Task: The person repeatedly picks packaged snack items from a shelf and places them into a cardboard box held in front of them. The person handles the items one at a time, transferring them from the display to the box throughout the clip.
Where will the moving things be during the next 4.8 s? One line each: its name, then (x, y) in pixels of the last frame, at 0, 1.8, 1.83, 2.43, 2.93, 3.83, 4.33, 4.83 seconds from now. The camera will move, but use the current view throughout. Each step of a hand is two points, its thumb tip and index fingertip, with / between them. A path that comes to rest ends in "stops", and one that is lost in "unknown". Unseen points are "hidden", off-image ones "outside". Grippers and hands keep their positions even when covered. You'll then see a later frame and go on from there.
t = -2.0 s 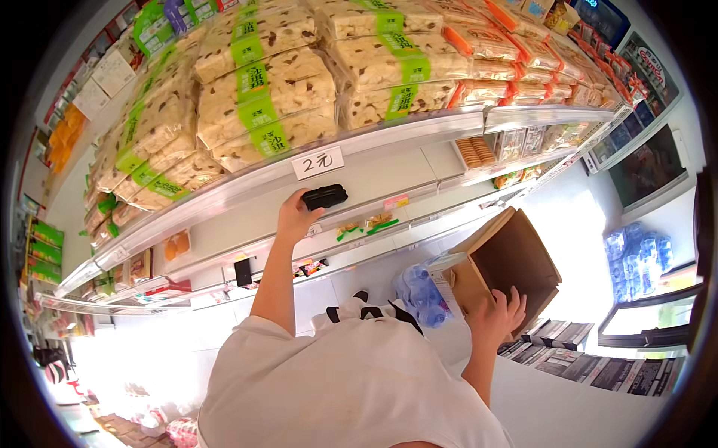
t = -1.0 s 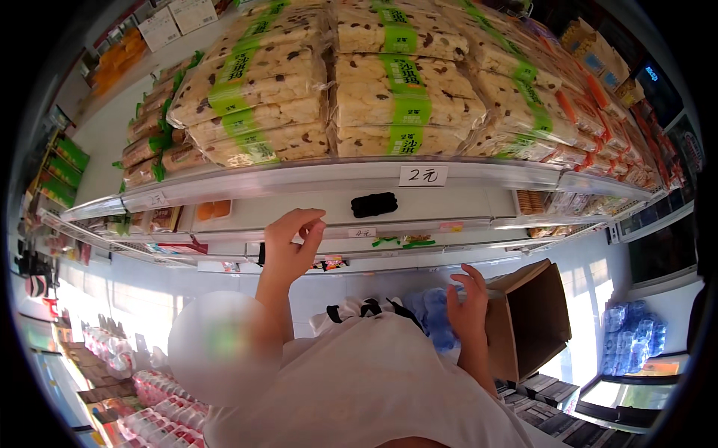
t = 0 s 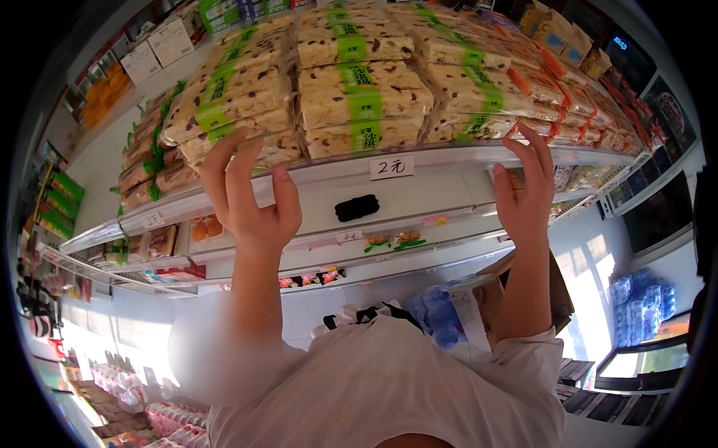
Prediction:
bunch of green-label sachima packs: (228, 108) (228, 108) (228, 108) (224, 108) (215, 117) (345, 50) (360, 60) (359, 62)
left hand: (276, 162)/(255, 137) (160, 132)/(154, 115) (163, 128)/(159, 111) (184, 135)/(165, 107) (192, 143)/(170, 106) (309, 44)/(274, 9) (259, 35)/(270, 14) (268, 31)/(262, 15)
right hand: (498, 167)/(503, 142) (362, 102)/(347, 63) (366, 102)/(352, 61) (386, 101)/(394, 60) (388, 107)/(395, 63) (423, 75)/(448, 32) (421, 33)/(421, 14) (430, 33)/(419, 11)

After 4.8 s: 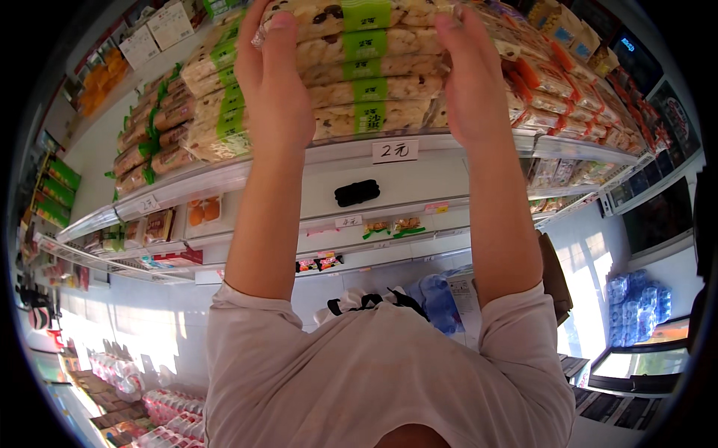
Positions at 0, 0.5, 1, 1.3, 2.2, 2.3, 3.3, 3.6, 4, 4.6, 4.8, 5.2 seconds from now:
bunch of green-label sachima packs: (365, 43) (429, 157) (408, 281) (394, 298) (383, 286) (395, 276) (428, 288) (427, 288) (437, 295) (427, 291) stops
left hand: (271, 7)/outside (397, 238)/(310, 140) (389, 300)/(375, 267) (346, 292)/(356, 296) (370, 269)/(376, 257) (388, 261)/(386, 245) (271, 220)/(276, 195) (180, 68)/(172, 58) (200, 67)/(188, 45) (204, 89)/(190, 56) (203, 95)/(196, 49) (201, 99)/(190, 55)
right hand: (439, 16)/outside (533, 163)/(518, 109) (436, 263)/(438, 251) (411, 277)/(411, 263) (415, 264)/(427, 243) (421, 254)/(424, 239) (463, 265)/(429, 262) (465, 267)/(429, 260) (479, 279)/(442, 269) (467, 271)/(433, 265) (463, 272)/(429, 268) (471, 274)/(435, 269)

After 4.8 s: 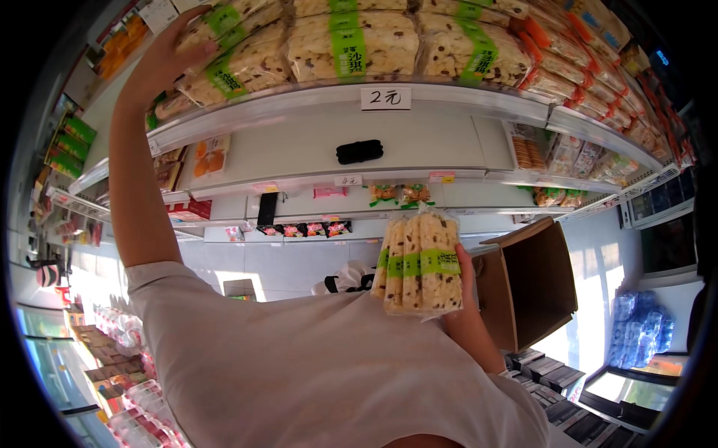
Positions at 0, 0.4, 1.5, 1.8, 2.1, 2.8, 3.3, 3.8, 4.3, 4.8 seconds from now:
bunch of green-label sachima packs: (420, 263) (426, 265) hidden hidden hidden (452, 273) (440, 276) (448, 278) (538, 276) (522, 279)
pair of green-label sachima packs: (229, 25) (225, 23) (469, 265) (435, 275) (423, 278) (440, 332) (429, 337) (436, 323) (554, 323) (526, 309)
left hand: (206, 47)/(203, 8) (205, 50)/(198, 14) (450, 310)/(462, 243) (430, 290)/(431, 232) (429, 293)/(423, 243) (418, 348)/(428, 264) (417, 257)/(436, 243) (437, 262)/(446, 252) (537, 263)/(542, 236) (524, 276)/(526, 247)
right hand: (459, 244)/(424, 236) (468, 249)/(431, 238) (465, 261)/(490, 254) (448, 270)/(484, 255) (444, 273)/(471, 253) (487, 281)/(475, 253) (473, 282)/(457, 256) (446, 317)/(460, 308) (568, 335)/(565, 323) (537, 303)/(536, 308)

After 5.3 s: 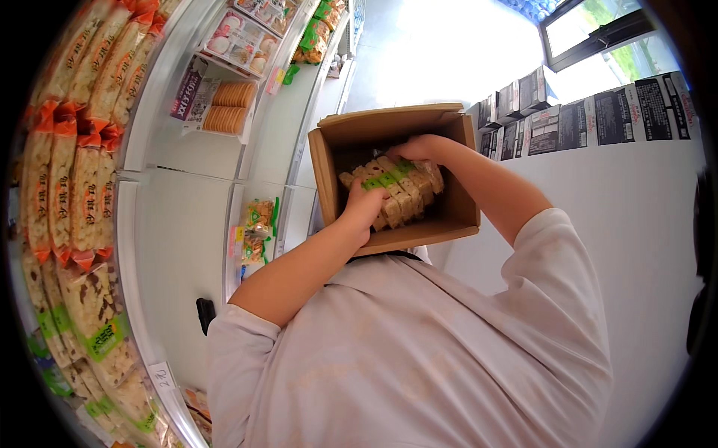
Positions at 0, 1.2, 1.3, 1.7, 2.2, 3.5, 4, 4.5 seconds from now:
bunch of green-label sachima packs: (381, 193) (398, 189) (393, 192) (381, 186) (373, 190) (392, 198) (393, 200) (390, 192)
pair of green-label sachima packs: (417, 183) (420, 187) (414, 192) (406, 190) (397, 193) (408, 197) (406, 202) (409, 190)
left hand: (386, 194)/(369, 178) (392, 156)/(373, 146) (401, 170)/(391, 163) (367, 206)/(363, 192) (357, 204)/(350, 188) (387, 175)/(380, 157) (390, 176)/(388, 171) (387, 175)/(385, 164)
right hand: (390, 157)/(398, 148) (398, 166)/(402, 168) (398, 171)/(400, 175) (393, 174)/(402, 168) (387, 169)/(395, 158) (387, 171)/(391, 165) (384, 178)/(386, 169) (407, 131)/(394, 107)

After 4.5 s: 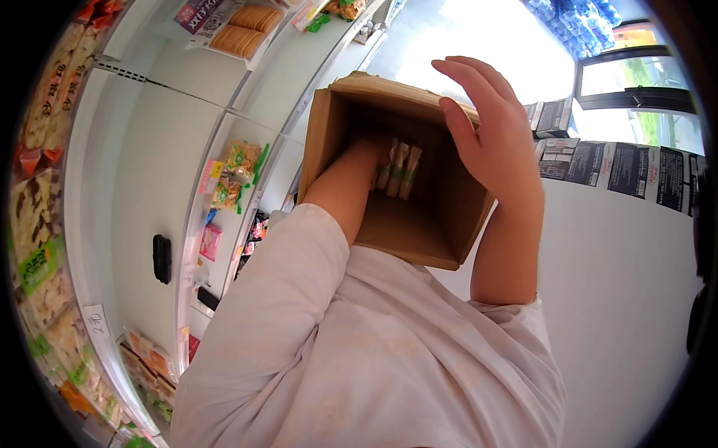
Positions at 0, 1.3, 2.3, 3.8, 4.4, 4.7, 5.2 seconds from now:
open cardboard box: (402, 171) (428, 145) (414, 157) (414, 157) (411, 153) (414, 155) (425, 157)
pair of green-label sachima packs: (38, 255) (38, 255) hidden (262, 227) (470, 143) (441, 197) (419, 181)
left hand: (390, 150)/(390, 138) (416, 202)/(406, 184) (195, 312)/(175, 305) (283, 228)/(293, 161) (383, 215)/(389, 171) (375, 224)/(380, 214) (369, 225)/(376, 221)
right hand: (447, 97)/(442, 67) (472, 94)/(471, 93) unknown

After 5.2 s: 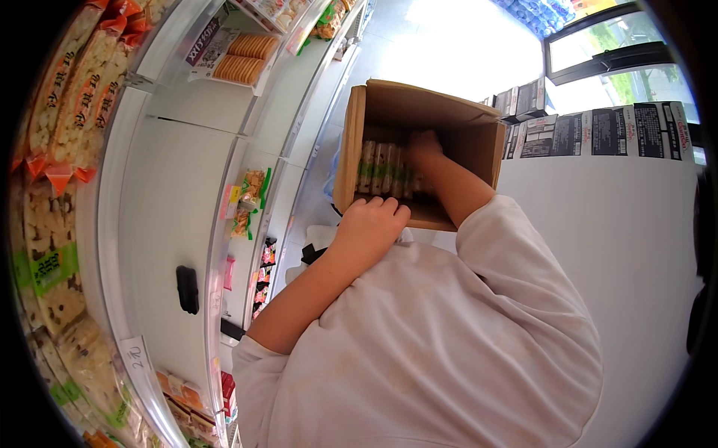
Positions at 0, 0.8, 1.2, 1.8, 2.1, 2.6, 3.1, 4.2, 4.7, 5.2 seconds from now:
open cardboard box: (420, 157) (420, 162) (421, 157) (421, 153) (424, 150) (429, 147) (410, 159) outside stops
left hand: (386, 225)/(393, 219) (391, 231)/(394, 224) (391, 229)/(393, 219) (398, 224)/(398, 209) (400, 220)/(400, 214) (400, 217)/(401, 213) (375, 204)/(378, 190) (187, 353)/(144, 378) (188, 342)/(145, 360) (196, 371)/(156, 402)
right hand: (406, 155)/(412, 144) (414, 159)/(415, 150) (408, 168)/(406, 159) (391, 165)/(387, 161) (385, 159)/(379, 152) (378, 155)/(366, 144) (377, 148)/(363, 131) (122, 365)/(89, 385) (124, 358)/(87, 388) unknown

